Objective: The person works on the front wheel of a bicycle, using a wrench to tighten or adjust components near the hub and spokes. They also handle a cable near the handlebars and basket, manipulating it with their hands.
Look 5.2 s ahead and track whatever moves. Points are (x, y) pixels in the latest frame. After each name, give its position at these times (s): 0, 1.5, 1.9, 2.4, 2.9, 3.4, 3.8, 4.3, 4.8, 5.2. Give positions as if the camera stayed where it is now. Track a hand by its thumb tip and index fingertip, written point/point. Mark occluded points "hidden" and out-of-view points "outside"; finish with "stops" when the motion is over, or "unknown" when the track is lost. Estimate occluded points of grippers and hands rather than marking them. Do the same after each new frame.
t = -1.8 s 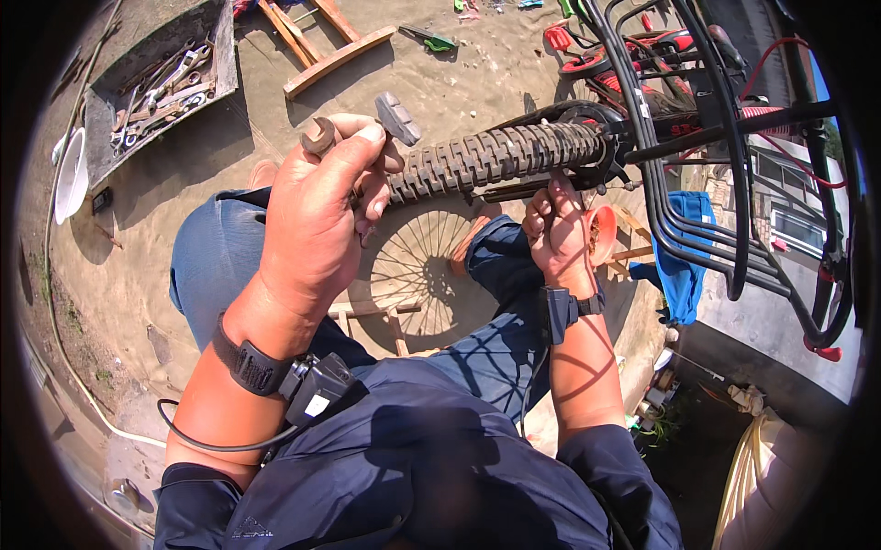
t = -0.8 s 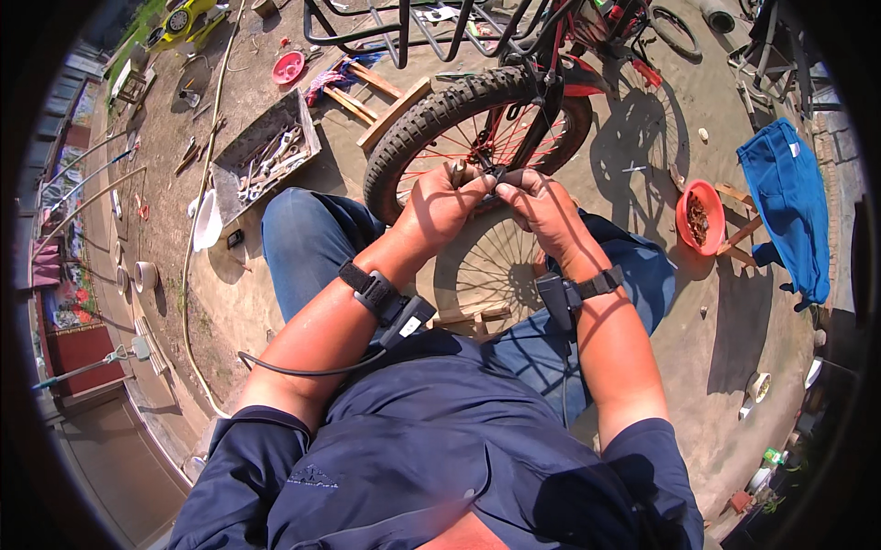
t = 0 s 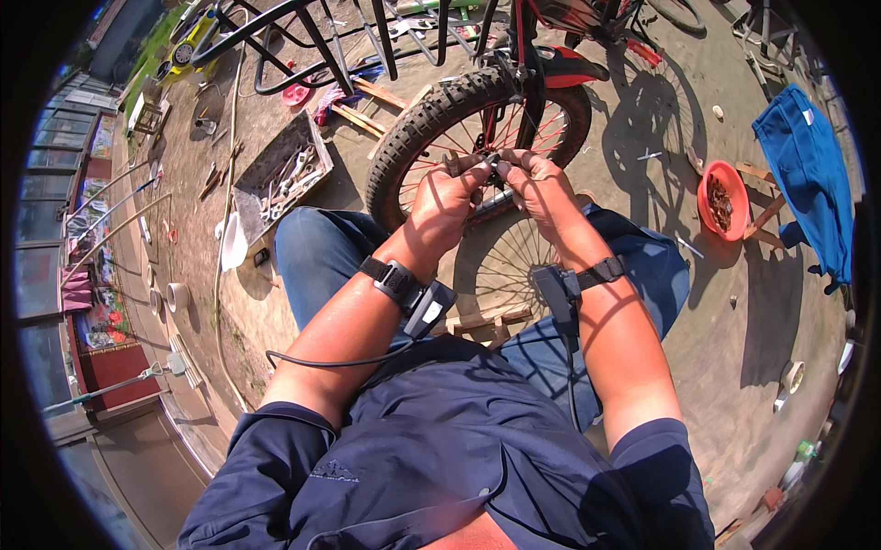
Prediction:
small open-ended wrench: (456, 179) hidden (367, 255) (219, 277) (220, 286) (232, 318) (234, 326) (236, 313) (211, 298) (273, 277)
black brake pad: (491, 162) (487, 142) (388, 215) (300, 253) (247, 279) (214, 296) (217, 306) (220, 294) (195, 271) (289, 244)
small metal nut: hidden hidden hidden hidden hidden hidden hidden hidden (408, 286) (450, 256)
left hand: (489, 167)/(494, 166) (477, 143)/(485, 148) (373, 221)/(378, 225) (186, 253)/(193, 241) (197, 265)/(207, 256) (212, 305)/(220, 302) (212, 315)/(222, 306) (216, 302)/(226, 295) (191, 285)/(198, 274) (280, 257)/(290, 251)
right hand: (502, 167)/(495, 159) (544, 149)/(518, 147) (506, 177)/(493, 166) (468, 245)/(464, 250) (448, 282)/(455, 288) (436, 282)/(438, 289) (432, 282)/(439, 291) (428, 272)/(434, 279) (410, 282)/(409, 290) (453, 243)/(446, 252)

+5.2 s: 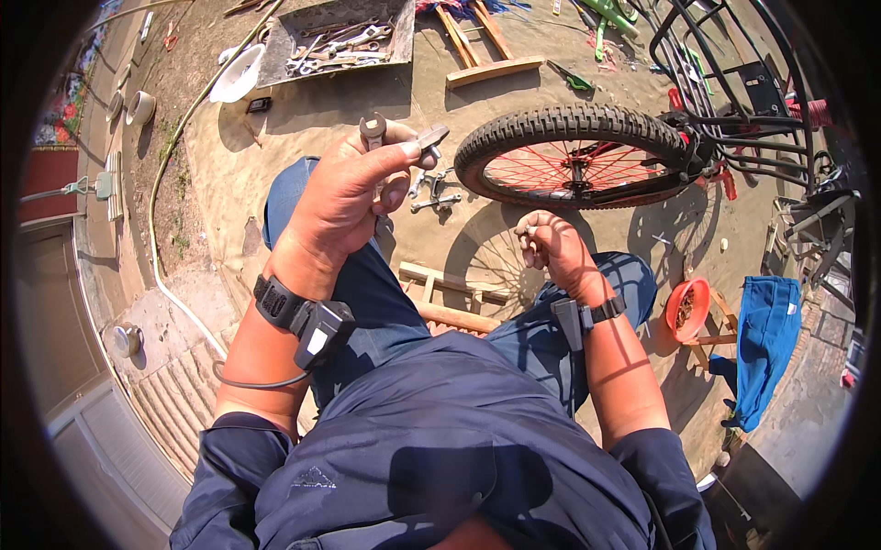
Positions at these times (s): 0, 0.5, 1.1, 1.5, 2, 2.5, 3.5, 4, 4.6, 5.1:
small open-ended wrench: (374, 162) (575, 234) (566, 231) (580, 157) hidden hidden (592, 161) (584, 158) (580, 154) (586, 176)
black brake pad: (431, 139) (604, 248) (606, 222) (611, 162) (613, 163) (611, 160) (615, 156) (612, 155) (610, 155) (607, 173)
small metal nut: (524, 241) (609, 259) (611, 231) (628, 202) hidden hidden hidden hidden hidden hidden
left hand: (411, 147)/(418, 145) (601, 247)/(591, 254) (600, 216)/(598, 219) (603, 158)/(613, 163) (609, 154)/(619, 162) (604, 156)/(618, 156) (614, 156)/(621, 165) (607, 160)/(613, 163) (583, 189)/(604, 164) (610, 179)/(609, 178)
right hand: (535, 232)/(521, 234) (618, 253)/(608, 248) (621, 224)/(612, 230) (631, 203)/(625, 200) (632, 186)/(625, 173) (620, 183)/(620, 167) (609, 177)/(619, 160) (606, 173)/(621, 155) (608, 173)/(609, 159) (606, 178)/(606, 173)

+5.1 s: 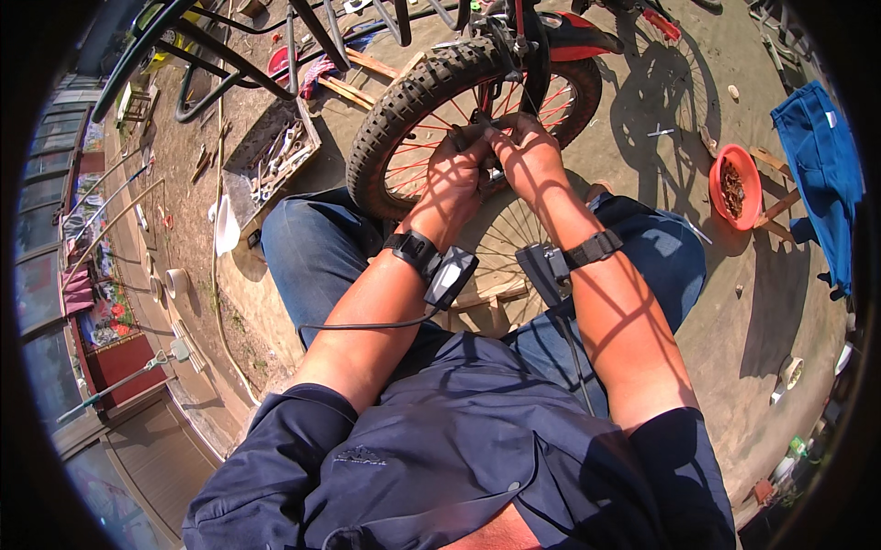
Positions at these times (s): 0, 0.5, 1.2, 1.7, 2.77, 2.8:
black brake pad: (489, 126) (484, 122) (486, 103) stops
left hand: (490, 133)/(496, 130) (469, 122)/(477, 124) (482, 115)/(496, 108) (499, 136)/(492, 109) stops
right hand: (490, 132)/(495, 125) (501, 137)/(505, 121) (504, 127)/(508, 101) (508, 130)/(512, 99) (504, 131)/(502, 98) (504, 131)/(502, 98)

